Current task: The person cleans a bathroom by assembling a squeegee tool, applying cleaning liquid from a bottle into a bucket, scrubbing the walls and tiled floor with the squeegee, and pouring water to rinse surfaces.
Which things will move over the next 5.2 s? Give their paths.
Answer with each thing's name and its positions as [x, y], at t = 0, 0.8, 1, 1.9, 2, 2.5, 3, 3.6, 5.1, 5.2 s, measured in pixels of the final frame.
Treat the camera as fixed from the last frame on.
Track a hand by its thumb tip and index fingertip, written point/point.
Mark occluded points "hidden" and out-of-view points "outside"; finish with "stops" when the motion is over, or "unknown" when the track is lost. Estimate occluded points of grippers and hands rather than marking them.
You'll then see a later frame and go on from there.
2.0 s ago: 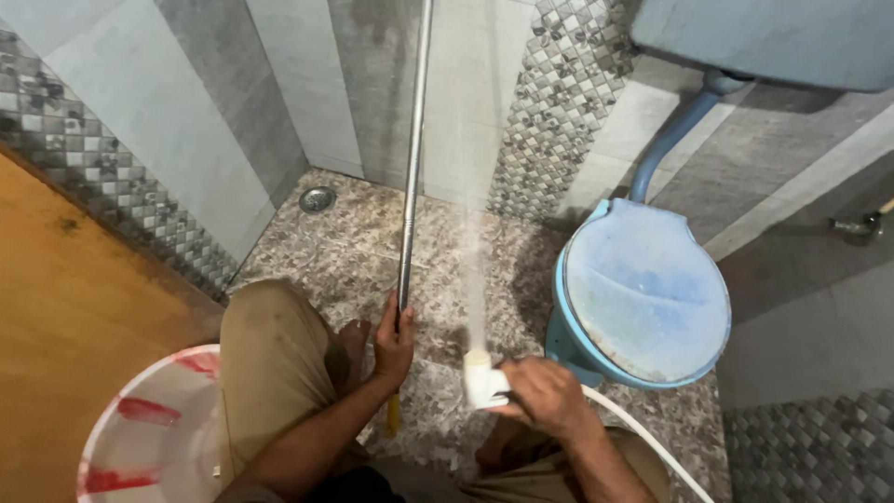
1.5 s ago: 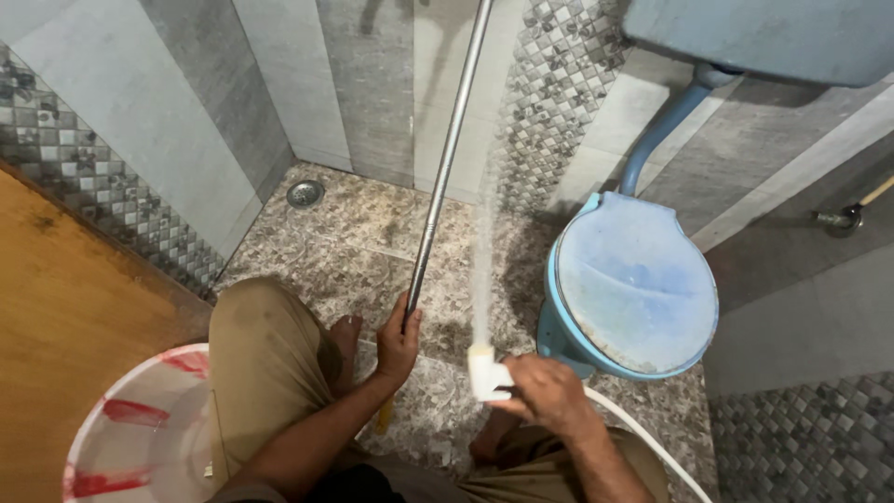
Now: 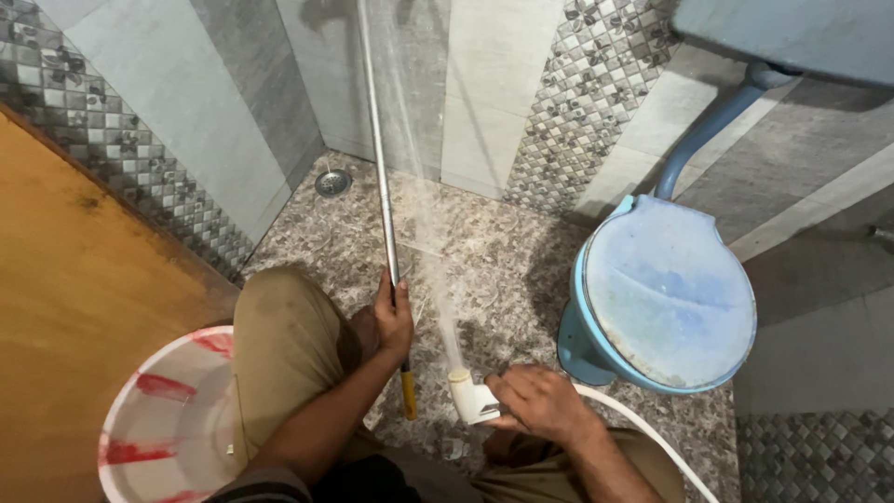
long-handled squeegee brush with yellow grip and green head: [383, 175] [368, 187] [361, 191] [451, 268] [457, 270] [447, 285] [477, 306] [481, 291] [473, 300] [473, 297]
white handheld spray nozzle with hose: [479, 401] [471, 415] [473, 414] [532, 341] [534, 342] [537, 350] [557, 330] [778, 363] outside outside
left hand: [403, 286]/[391, 269] [395, 285]/[383, 268] [392, 282]/[380, 264] [453, 321]/[452, 326] [459, 325]/[458, 330] [458, 321]/[456, 318] [487, 324]/[483, 305] [457, 293]/[472, 299] [469, 302]/[472, 309] [463, 293]/[470, 304]
right hand: [489, 425]/[496, 383] [478, 436]/[486, 394] [484, 436]/[490, 395] [523, 357]/[545, 345] [524, 354]/[538, 346] [535, 365]/[536, 360] [556, 345]/[554, 335] [746, 381]/[766, 363] unknown

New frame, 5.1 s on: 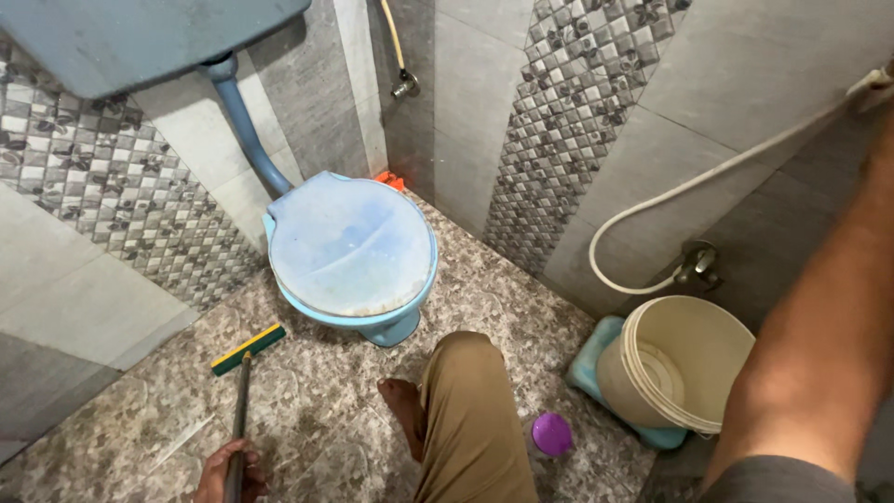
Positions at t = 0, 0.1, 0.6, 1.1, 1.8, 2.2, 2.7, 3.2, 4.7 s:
long-handled squeegee brush with yellow grip and green head: [239, 426] [236, 423] [240, 422] [234, 428] [239, 404] [279, 380] [296, 382] [288, 383] [258, 360]
white handheld spray nozzle with hose: [873, 87] [866, 82] [849, 94] hidden hidden hidden hidden hidden hidden
white bucket with red streaks: outside outside outside outside outside outside outside outside [73, 356]
left hand: [237, 433]/[250, 430] [222, 436]/[243, 430] [227, 444]/[245, 434] [224, 449]/[244, 436] outside outside outside outside [188, 368]/[179, 352]
right hand: [843, 66]/[863, 44] [841, 69]/[864, 47] [838, 94]/[867, 71] unknown

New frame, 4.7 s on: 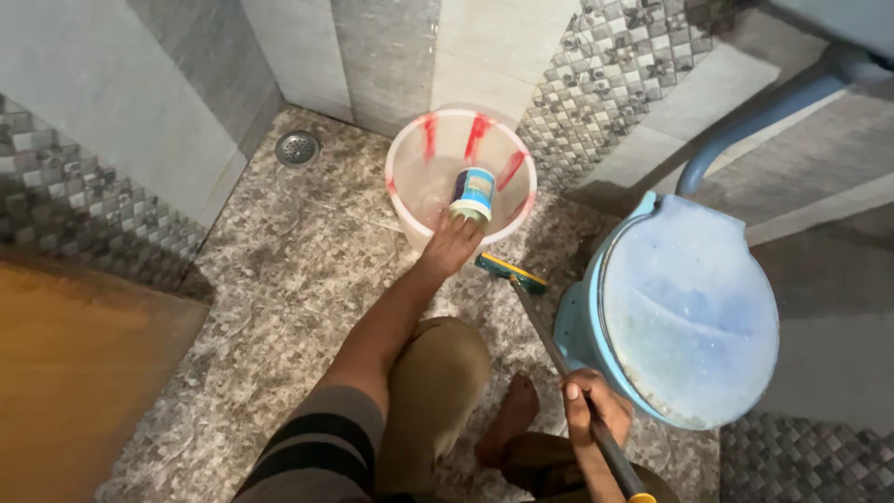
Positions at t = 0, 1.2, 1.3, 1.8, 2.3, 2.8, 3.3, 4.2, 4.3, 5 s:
long-handled squeegee brush with yellow grip and green head: [566, 374] [545, 354] [545, 354] [541, 345] [537, 348] [544, 352] [530, 355] [536, 367] [536, 358] [401, 356]
white bucket with red streaks: [460, 182] [452, 180] [451, 176] [449, 167] [448, 169] [451, 185] stops
left hand: [469, 245]/[477, 229] [418, 217]/[406, 199] [411, 206]/[405, 192] [391, 170]/[372, 171] [452, 240]/[460, 221] [421, 256]/[431, 229] [305, 301]/[293, 285] [204, 288]/[202, 272] [232, 284]/[226, 264] [424, 450]/[420, 383]
right hand: [572, 386]/[569, 386] [555, 384]/[552, 386] [557, 383]/[554, 385] [562, 386]/[556, 386] [543, 374]/[541, 376] [545, 356]/[540, 358] [518, 343]/[517, 339] [522, 350]/[525, 345] [522, 342]/[525, 337] [383, 308]/[382, 285]

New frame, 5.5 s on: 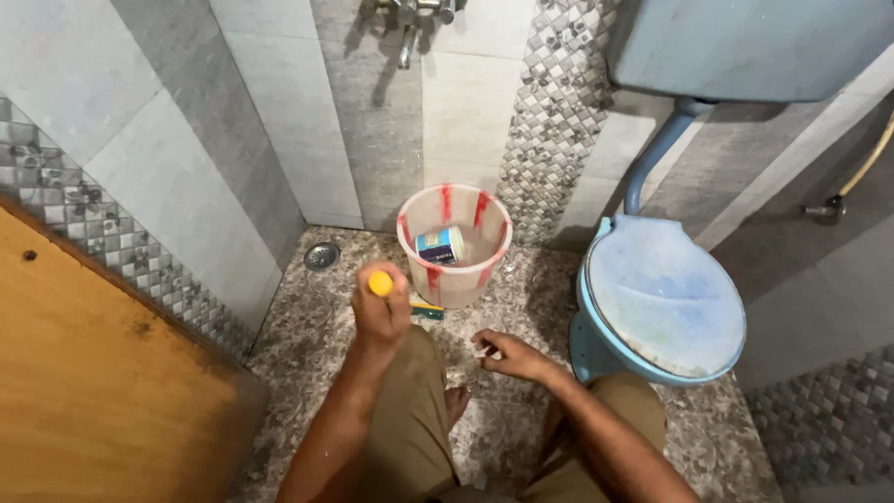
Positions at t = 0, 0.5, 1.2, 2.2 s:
long-handled squeegee brush with yellow grip and green head: [394, 296] [385, 290] [396, 280] [383, 273]
left hand: [401, 279]/[392, 272] [388, 273]/[382, 269] [434, 292]/[420, 286] [435, 300]/[426, 301]
right hand: [481, 362]/[474, 339] [513, 381]/[504, 353] [507, 398]/[495, 366] [473, 386]/[459, 355]

